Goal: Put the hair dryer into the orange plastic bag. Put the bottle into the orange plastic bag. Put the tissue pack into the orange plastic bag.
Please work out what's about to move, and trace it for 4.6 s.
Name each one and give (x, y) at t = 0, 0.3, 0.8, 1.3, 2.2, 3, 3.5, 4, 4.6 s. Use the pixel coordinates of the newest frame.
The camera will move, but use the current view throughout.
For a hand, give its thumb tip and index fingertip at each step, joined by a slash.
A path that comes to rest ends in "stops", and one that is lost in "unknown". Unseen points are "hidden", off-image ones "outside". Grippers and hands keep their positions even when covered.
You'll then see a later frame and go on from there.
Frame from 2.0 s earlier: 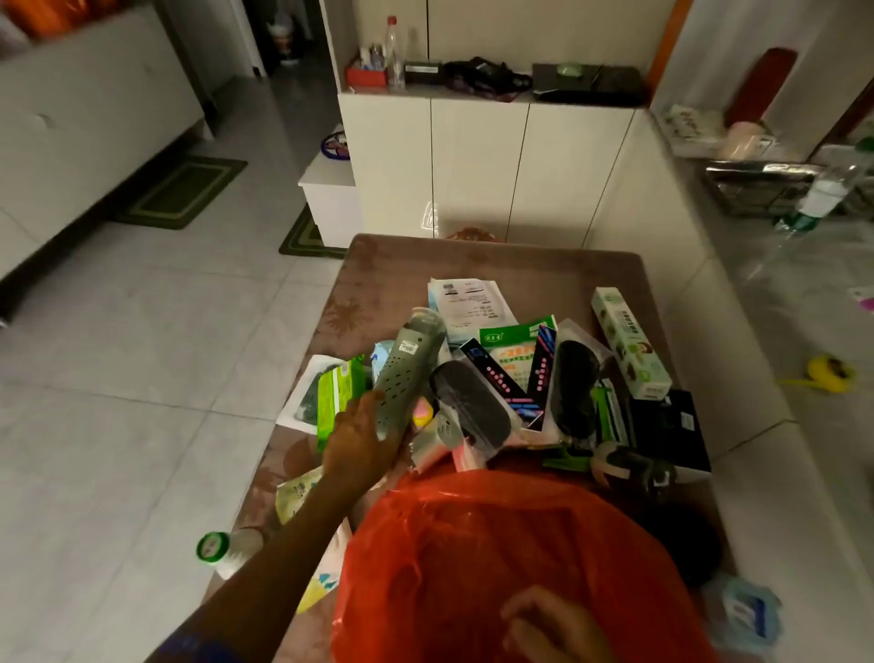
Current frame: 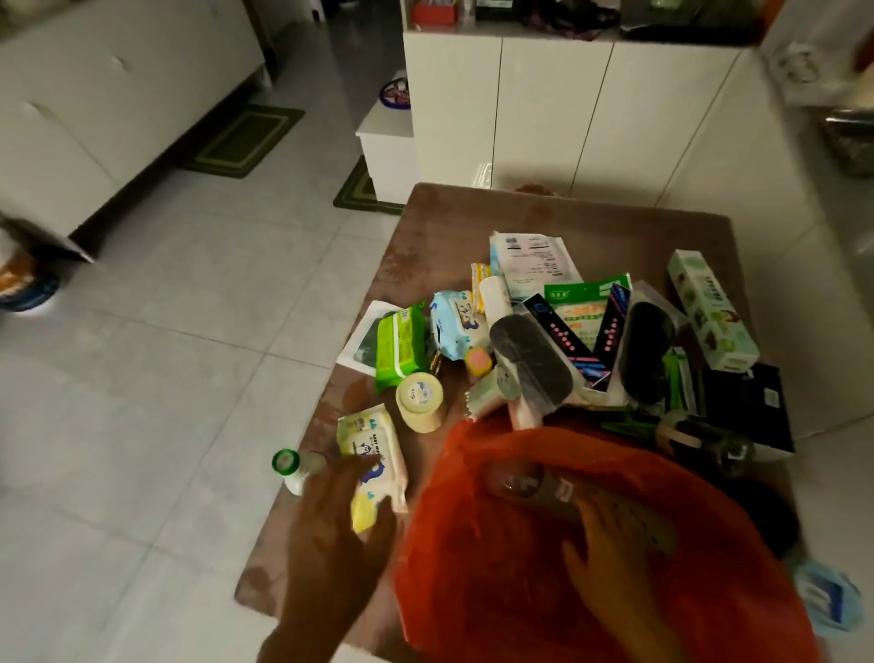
orange plastic bag: (587, 561) (587, 561) (587, 561) (587, 561) (587, 561) (603, 567) (598, 570) (625, 576) (627, 594)
water bottle with grey perforated sleeve: (580, 503) (618, 499) stops
white bottle with green cap: (299, 470) (309, 477) (378, 450) (607, 550) (655, 550) (654, 560) stops
yellow and white baby wipes pack: (373, 462) (373, 462) (373, 462) (373, 462) (381, 462) (562, 556) (537, 546) (506, 542) (526, 542)
left hand: (391, 491)/(382, 448) (309, 463)/(298, 445) (391, 473)/(383, 429) (623, 573)/(636, 553) (398, 477)/(384, 477) (489, 536)/(498, 516) (475, 534)/(476, 531) (453, 485)/(463, 472) (511, 499)/(526, 507)
right hand: (560, 536)/(573, 487) (542, 582)/(537, 549) (544, 592)/(556, 523) (593, 554)/(601, 539) (616, 584)/(609, 552) (543, 559)/(571, 527) (555, 561)/(561, 516) (536, 554)/(532, 508) (776, 576)/(839, 570)

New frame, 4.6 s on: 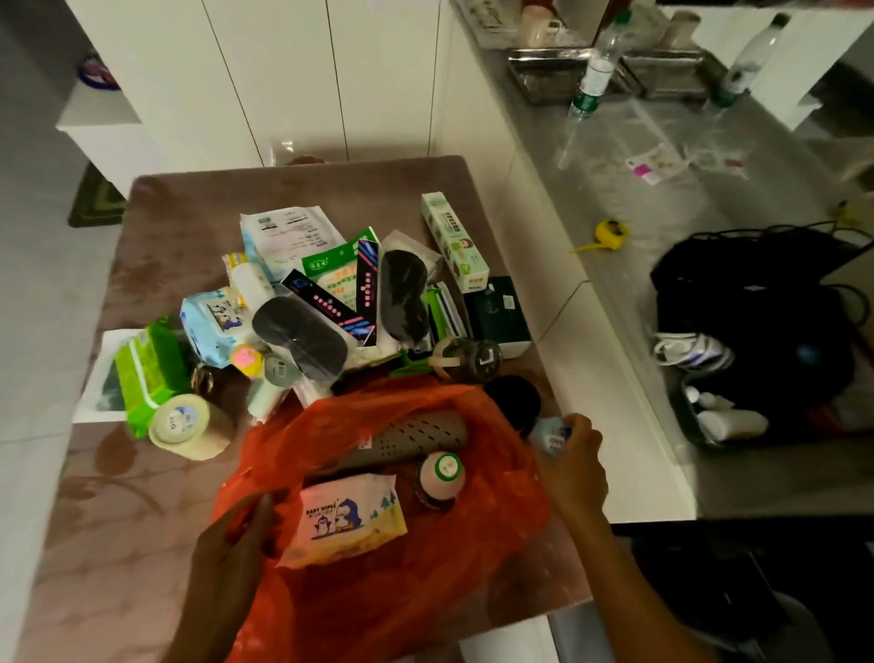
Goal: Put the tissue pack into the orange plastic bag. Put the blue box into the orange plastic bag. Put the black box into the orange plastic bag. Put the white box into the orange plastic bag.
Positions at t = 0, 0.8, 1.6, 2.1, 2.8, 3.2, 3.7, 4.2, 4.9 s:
orange plastic bag: (382, 526) (358, 518) (393, 522) (391, 506) (376, 511) (380, 513) (393, 507) (393, 502) (370, 503)
light blue plastic container: (552, 437) (286, 495) (255, 478) stops
black round container: (512, 403) (512, 403) (510, 397) (521, 388) (396, 554) (405, 550) stops
clear jar with tan rim: (464, 358) (464, 358) (464, 358) (464, 358) (464, 358) (464, 358) (456, 374) (453, 371) (316, 502)
left hand: (270, 491)/(291, 490) (119, 486)/(158, 451) (267, 479)/(281, 473) (180, 471)/(210, 467) (187, 512)/(235, 545) (221, 507)/(239, 496) (240, 516)/(253, 504) (227, 518)/(238, 496) (134, 507)/(141, 476)
right hand: (524, 442)/(560, 417) (287, 519)/(313, 460) (505, 393)/(521, 361) (505, 393)/(543, 360) (367, 571)/(385, 541) (395, 509)/(402, 510) (458, 393)/(467, 382) (447, 376)/(465, 376) (325, 530)/(329, 466)

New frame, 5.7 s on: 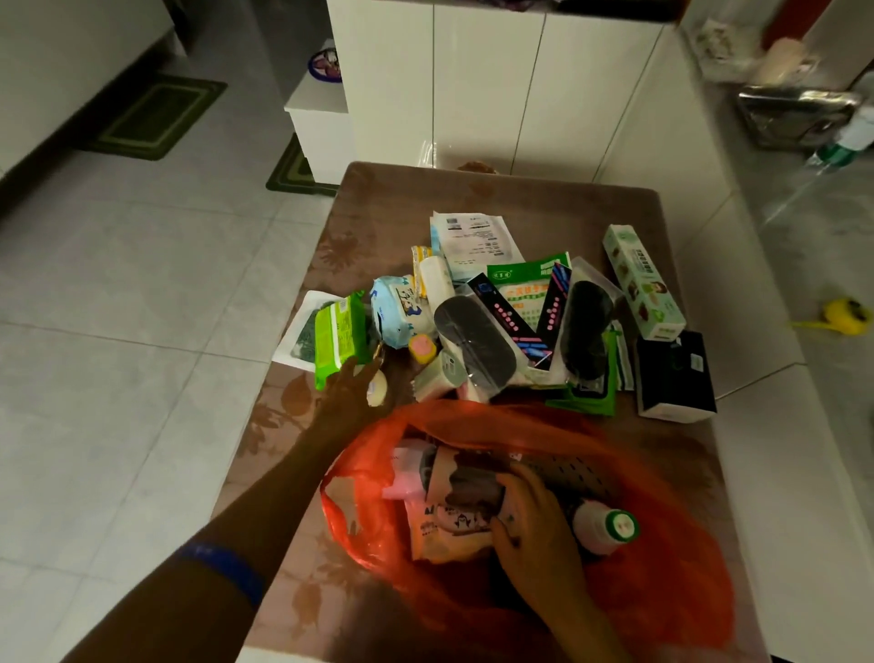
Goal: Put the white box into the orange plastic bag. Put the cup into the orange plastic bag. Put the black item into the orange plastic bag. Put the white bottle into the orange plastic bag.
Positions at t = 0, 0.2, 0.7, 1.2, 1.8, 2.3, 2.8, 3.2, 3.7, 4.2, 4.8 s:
orange plastic bag: (533, 526) (533, 526) (533, 526) (533, 526) (534, 525) (523, 523) (531, 525) (521, 520) (520, 535) (525, 532) (517, 517)
clear jar with tan rim: (467, 484) (473, 484) (491, 482) (491, 482) (491, 482) (491, 482) (491, 482) (491, 482) hidden hidden hidden
cream mug with gold ring handle: (369, 390) (369, 397) (434, 469) (497, 551) (471, 541) (449, 555) (449, 597) stops
packaged black eye mask: (579, 325) (579, 325) (579, 325) (579, 325) (579, 325) (579, 325) (585, 327) (591, 331) (497, 518) (458, 516) (458, 516)
small pale green bottle in clear wrap: (438, 376) (438, 376) (438, 376) (438, 376) (438, 376) (438, 376) (438, 376) (438, 376) (438, 376) (438, 376) (424, 366)
left hand: (383, 408)/(375, 361) (393, 415)/(376, 370) (433, 525)/(407, 432) (465, 559)/(454, 493) (354, 472)/(375, 480) (409, 463)/(428, 452) (437, 445)/(477, 452) (426, 420)/(458, 428) (388, 418)/(412, 418) (382, 425)/(408, 428) (360, 433)/(388, 441)
right hand: (495, 517)/(497, 477) (517, 528)/(516, 497) (512, 528)/(522, 478) (506, 543)/(512, 504) (442, 569)/(462, 500) (432, 553)/(444, 523) (577, 379)/(598, 341) (610, 344)/(606, 337) (543, 530)/(524, 506) (478, 404)/(477, 362) (440, 383)/(446, 353)

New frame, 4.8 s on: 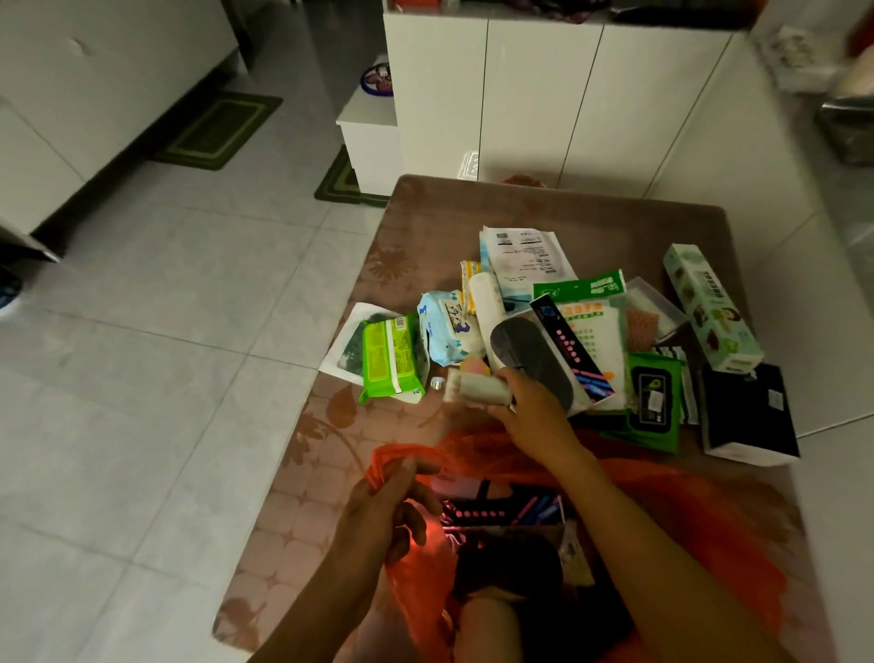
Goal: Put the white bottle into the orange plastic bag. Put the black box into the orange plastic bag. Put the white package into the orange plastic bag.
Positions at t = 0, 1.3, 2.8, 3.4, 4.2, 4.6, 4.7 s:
orange plastic bag: (574, 561) (592, 584) (582, 596) (582, 579) (570, 544) (587, 568) (580, 586)
small pale green bottle in clear wrap: (475, 388) (617, 555) stops
packaged black eye mask: (544, 358) (544, 358) (575, 553) (527, 537) (539, 540) stops
white and green disposable gloves pack: (591, 335) (591, 335) (591, 335) (591, 335) (626, 359) (705, 364) (621, 488)
left hand: (413, 460)/(441, 470) (460, 470)/(472, 437) (429, 422)/(449, 414) (480, 492)/(507, 487) (468, 459)/(482, 428) (441, 428)/(465, 421) (425, 425)/(454, 413)
right hand: (490, 406)/(497, 374) (578, 475)/(581, 440) (662, 536)/(669, 531) (502, 535)/(505, 480) (594, 403)/(597, 386) (708, 449)/(708, 439) (672, 507)/(659, 503)

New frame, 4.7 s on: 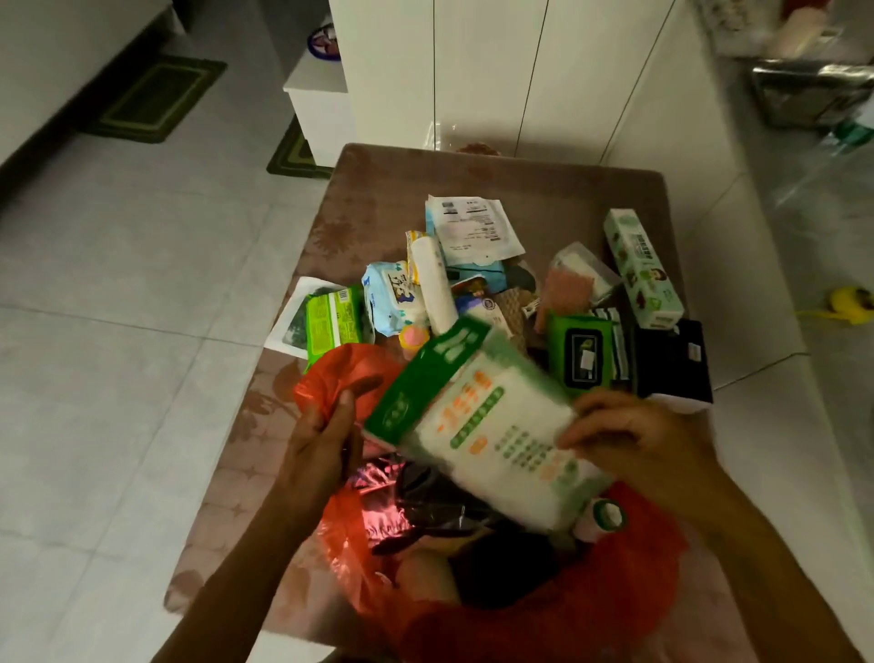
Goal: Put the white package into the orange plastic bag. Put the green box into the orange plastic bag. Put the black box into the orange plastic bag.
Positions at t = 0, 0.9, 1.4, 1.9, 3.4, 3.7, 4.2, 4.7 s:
orange plastic bag: (492, 526) (480, 521) (496, 503) (496, 484) (487, 510) (493, 505) (505, 503) (504, 506)
cream mug with gold ring handle: (426, 580) (426, 580) (426, 580) (426, 580) (422, 607) (435, 600) (483, 570) (471, 592)
white and green disposable gloves pack: (485, 427) (455, 457) (512, 425) stops
green wipes pack with black lid: hidden hidden hidden (586, 350) (446, 414) stops
black box with white side: (672, 364) (672, 364) (672, 364) (672, 364) (672, 364) (672, 364) (672, 364) (690, 362)
left hand: (343, 389)/(374, 377) (354, 418)/(389, 422) (386, 401)/(426, 411) (378, 411)/(417, 423) (381, 424)/(409, 411) (384, 421)/(414, 412) (396, 437)/(421, 438) (453, 435)/(474, 430)
right hand: (574, 450)/(559, 447) (452, 513)/(454, 468) (556, 369)/(556, 358) (562, 362)/(611, 352) (424, 641)/(422, 569) (451, 564)/(435, 544) (489, 544)/(490, 535) (666, 384)/(683, 367)

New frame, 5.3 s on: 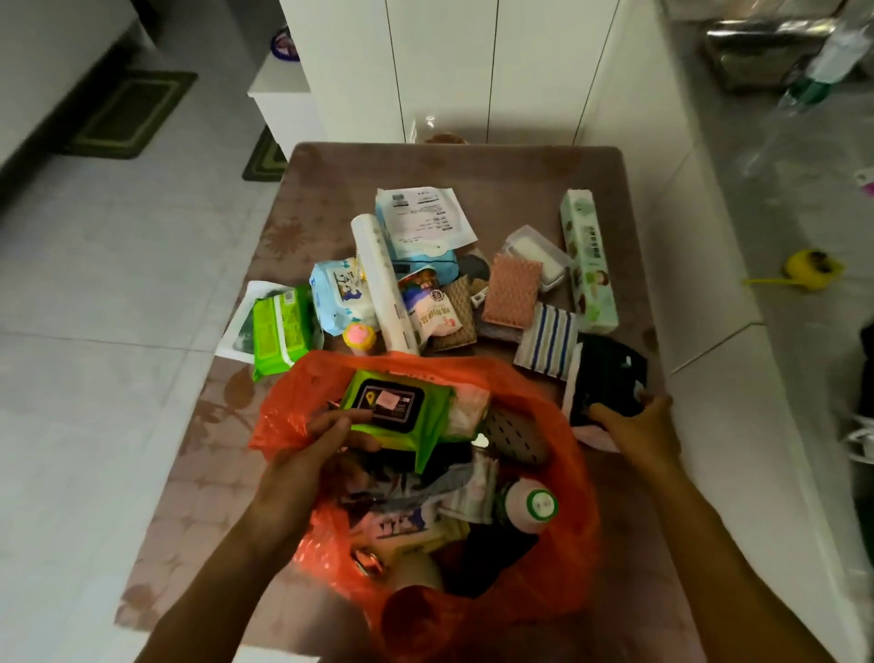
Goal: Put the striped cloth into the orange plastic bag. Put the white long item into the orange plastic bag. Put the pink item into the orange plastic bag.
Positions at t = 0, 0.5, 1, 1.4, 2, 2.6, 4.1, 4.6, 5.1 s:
orange plastic bag: (430, 495) (380, 518) (382, 501) (405, 494) (428, 482) (383, 493) (360, 500) (343, 510) (373, 505)
black box with white side: (606, 390) (351, 485) (324, 475) (326, 488) stops
blue and white striped cloth: (548, 340) (548, 340) (548, 340) (538, 334) (547, 348) (426, 467) (402, 513) stops
long white roll: (385, 286) (385, 286) (385, 286) (385, 286) (385, 286) (385, 286) (575, 289) (418, 415) (419, 441)
left hand: (341, 425)/(366, 419) (200, 418)/(228, 398) (242, 427)/(259, 407) (321, 412)/(343, 399) (306, 415)/(332, 408) (242, 403)/(266, 396) (211, 385)/(238, 369) (161, 335)/(211, 309) (202, 370)/(252, 364)
right hand: (596, 410)/(644, 395) (359, 532)/(378, 460) (283, 534)/(314, 468) (504, 356)/(511, 331) (544, 379)/(551, 363) (471, 466)/(459, 462) (486, 321)/(532, 278) (417, 440)/(419, 380) (435, 462)/(423, 411)

